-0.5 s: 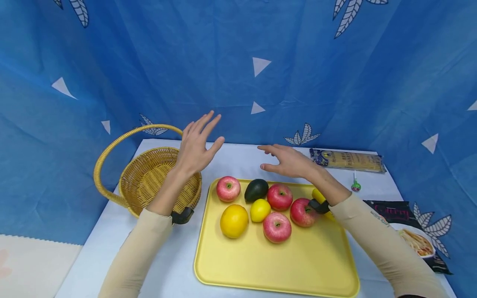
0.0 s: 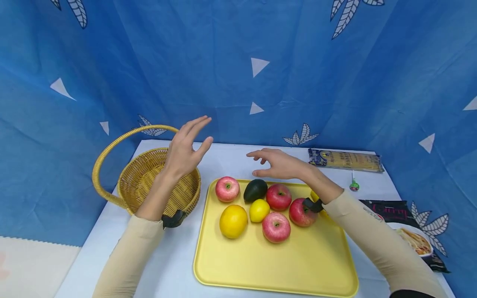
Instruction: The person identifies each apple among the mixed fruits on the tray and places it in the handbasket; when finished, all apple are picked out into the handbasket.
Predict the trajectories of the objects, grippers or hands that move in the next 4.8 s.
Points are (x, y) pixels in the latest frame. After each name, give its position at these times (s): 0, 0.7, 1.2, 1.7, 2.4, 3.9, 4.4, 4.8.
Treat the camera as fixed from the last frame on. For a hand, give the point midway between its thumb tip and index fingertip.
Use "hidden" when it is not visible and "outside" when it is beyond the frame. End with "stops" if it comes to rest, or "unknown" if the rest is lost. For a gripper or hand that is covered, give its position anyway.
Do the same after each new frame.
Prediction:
left hand: (210, 129) (188, 123) (157, 121) (126, 124) (109, 144) (101, 154) stops
right hand: (249, 167) (240, 174) (233, 179) (229, 181) (224, 183) (221, 193) stops

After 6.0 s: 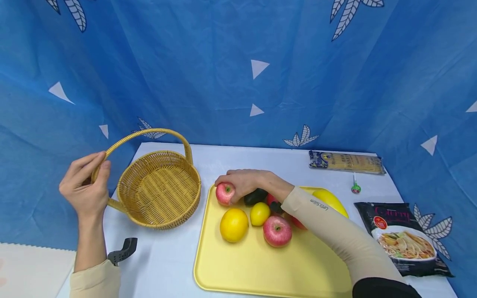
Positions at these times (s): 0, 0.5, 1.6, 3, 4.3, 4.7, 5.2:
small red apple: (226, 193) (223, 186) (192, 185) (167, 179) (166, 181) (164, 177) (165, 173)
right hand: (221, 197) (218, 191) (184, 188) (159, 181) (157, 181) (159, 176) (164, 169)

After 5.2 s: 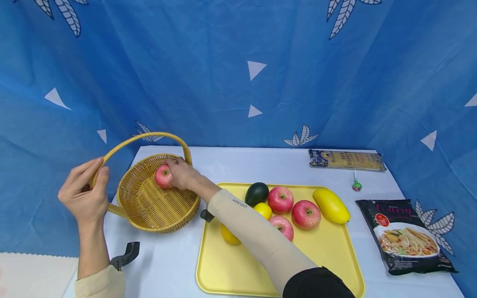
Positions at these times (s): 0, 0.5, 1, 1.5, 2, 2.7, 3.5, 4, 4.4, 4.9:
right hand: (163, 172) (163, 169) (161, 173) (156, 183) (174, 184) (202, 189) (245, 181) (269, 185) (276, 192) (278, 200)

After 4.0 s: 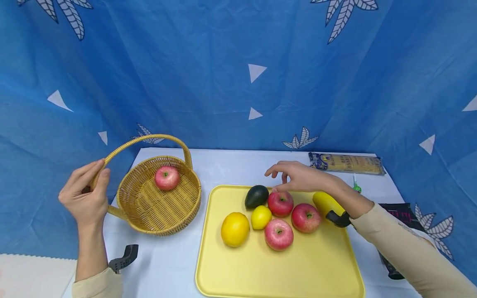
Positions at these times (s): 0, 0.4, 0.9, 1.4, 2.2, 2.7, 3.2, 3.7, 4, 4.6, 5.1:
right hand: (268, 186) (276, 194) (278, 202) stops

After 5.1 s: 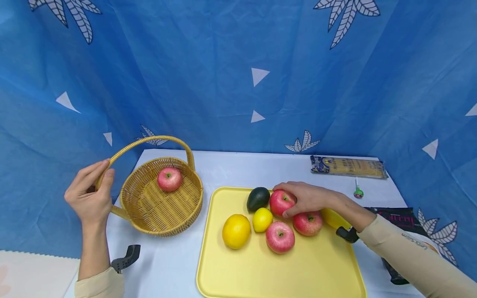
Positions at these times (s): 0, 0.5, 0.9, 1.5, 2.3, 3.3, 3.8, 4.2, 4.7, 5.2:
red apple: (282, 203) (279, 203) (279, 203) (275, 200) (264, 195) (252, 194) (242, 194) (238, 191) (232, 190) (228, 189)
right hand: (278, 207) (274, 207) (274, 206) (271, 202) (258, 198) (246, 198) (236, 198) (232, 194) (225, 193) (221, 192)

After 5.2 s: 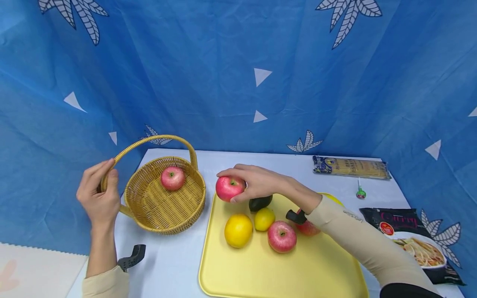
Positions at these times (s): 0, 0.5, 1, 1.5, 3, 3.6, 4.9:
red apple: (230, 188) (222, 189) (215, 188) (212, 189) (192, 191) (189, 191) (181, 197)
right hand: (223, 191) (215, 192) (208, 192) (203, 192) (184, 194) (181, 193) (172, 200)

